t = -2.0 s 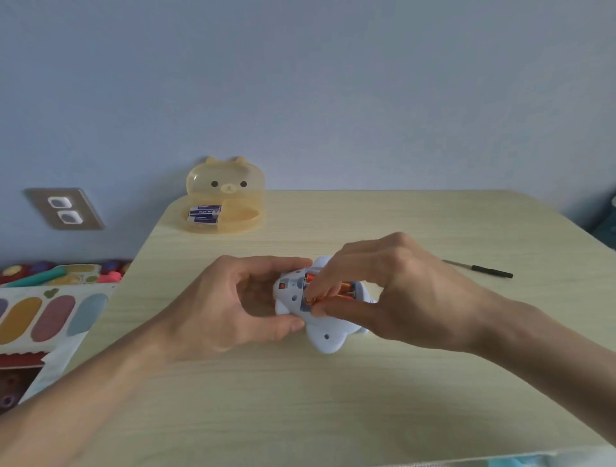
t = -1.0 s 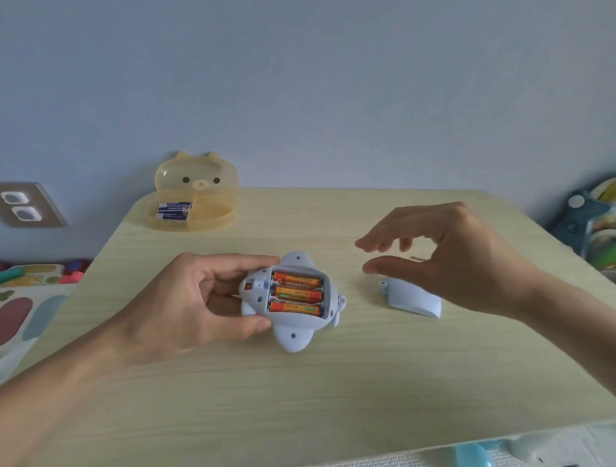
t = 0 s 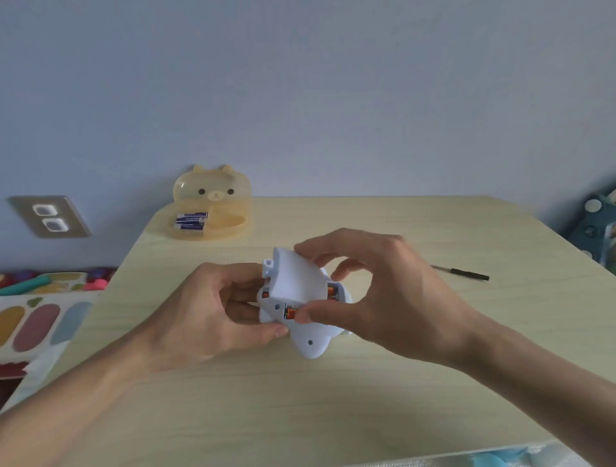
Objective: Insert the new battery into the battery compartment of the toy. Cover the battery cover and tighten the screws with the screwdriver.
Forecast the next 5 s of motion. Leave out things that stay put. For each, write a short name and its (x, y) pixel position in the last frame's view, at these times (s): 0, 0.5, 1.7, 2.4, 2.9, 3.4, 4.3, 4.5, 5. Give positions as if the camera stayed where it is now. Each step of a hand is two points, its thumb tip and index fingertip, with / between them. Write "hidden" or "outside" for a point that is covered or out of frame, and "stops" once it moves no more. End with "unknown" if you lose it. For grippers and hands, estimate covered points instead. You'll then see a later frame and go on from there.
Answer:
pale blue battery cover: (296, 278) (313, 294) (314, 299) (318, 301) stops
small black screwdriver: (457, 272) (457, 272) (457, 272) (404, 240) (321, 277) (310, 272) (309, 270) (308, 279) (313, 276)
left hand: (279, 328)/(295, 295) (284, 332)/(299, 268) (281, 330)/(296, 270) (289, 332)/(299, 270) (288, 334)/(295, 272) (293, 332)/(297, 266) (291, 331)/(295, 262) stops
right hand: (301, 314)/(296, 257) (315, 330)/(312, 272) (442, 268)/(436, 235) (433, 242)/(427, 241) (353, 271)/(336, 267) (334, 250)/(324, 254) (339, 246)/(324, 261) (309, 255)/(346, 277) (346, 258)/(325, 271)

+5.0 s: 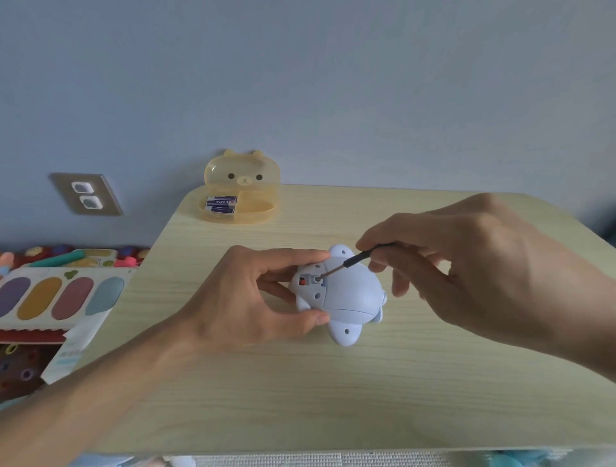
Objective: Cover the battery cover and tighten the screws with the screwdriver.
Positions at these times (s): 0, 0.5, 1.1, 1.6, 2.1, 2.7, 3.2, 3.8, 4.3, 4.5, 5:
pale blue toy airplane: (339, 294) (340, 294) (340, 294) (338, 292) (343, 288) (346, 283) (345, 284) (332, 191) (332, 194) stops
pale blue battery cover: (350, 290) (351, 291) (351, 290) (350, 288) (351, 281) (354, 273) (353, 275) (338, 187) stops
small black screwdriver: (351, 261) (350, 260) (351, 264) (351, 265) (448, 251) (456, 292) stops
left hand: (322, 314)/(330, 245) (320, 316)/(330, 249) (327, 313)/(333, 244) (315, 314)/(326, 251) (319, 309)/(327, 253) (322, 313)/(326, 247) (322, 303)/(323, 244) (311, 203)/(309, 172) (314, 201)/(309, 177) (300, 189)/(291, 160) (192, 160)/(200, 172)
right hand: (387, 244)/(363, 257) (362, 260)/(368, 256) (367, 254)/(362, 254) (363, 245)/(400, 270) (468, 243)/(470, 264) (473, 307)/(471, 304) (449, 303)/(434, 266) (350, 208)/(346, 190) (355, 211)/(352, 193) (354, 193)/(360, 168) (278, 162)/(294, 169)

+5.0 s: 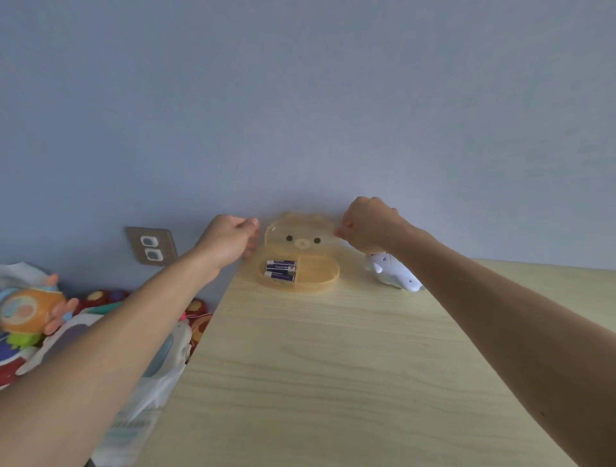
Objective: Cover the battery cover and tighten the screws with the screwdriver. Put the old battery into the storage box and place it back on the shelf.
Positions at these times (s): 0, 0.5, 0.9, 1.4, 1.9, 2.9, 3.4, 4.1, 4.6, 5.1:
small black screwdriver: (574, 413) (574, 413) (574, 413) (574, 413) (574, 413) (521, 251) hidden hidden hidden hidden
yellow bear storage box: (301, 258) (302, 276) (302, 302) (301, 306) (304, 308) (371, 250) hidden hidden hidden hidden
left hand: (253, 221)/(258, 231) (269, 234)/(270, 245) (268, 299)/(267, 280) (285, 330)/(287, 272) (306, 343)/(299, 267) (364, 288)/(355, 221) unknown
right hand: (337, 226)/(353, 234) (326, 227)/(344, 246) (321, 305)/(332, 274) (322, 326)/(323, 273) (415, 339)/(406, 271) (538, 262)/(540, 268) unknown

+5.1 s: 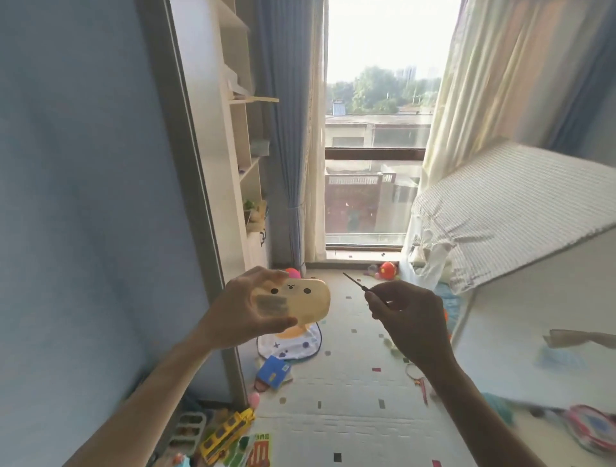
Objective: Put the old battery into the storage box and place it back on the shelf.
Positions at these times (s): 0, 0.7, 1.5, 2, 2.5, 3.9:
small black screwdriver: (366, 289) (371, 191) (364, 146) (337, 134) (293, 129) (263, 146)
yellow bear storage box: (292, 300) (332, 195) (343, 151) (321, 139) (280, 140) (256, 151)
left hand: (297, 318)/(289, 271) (334, 201)/(329, 185) (344, 154)/(340, 145) (323, 142)/(318, 135) (286, 143)/(275, 137) (256, 146)/(243, 143)
right hand: (368, 294)/(367, 298) (372, 194)/(371, 195) (365, 148)/(365, 149) (339, 137)/(339, 137) (291, 133)/(291, 134) (256, 147)/(256, 152)

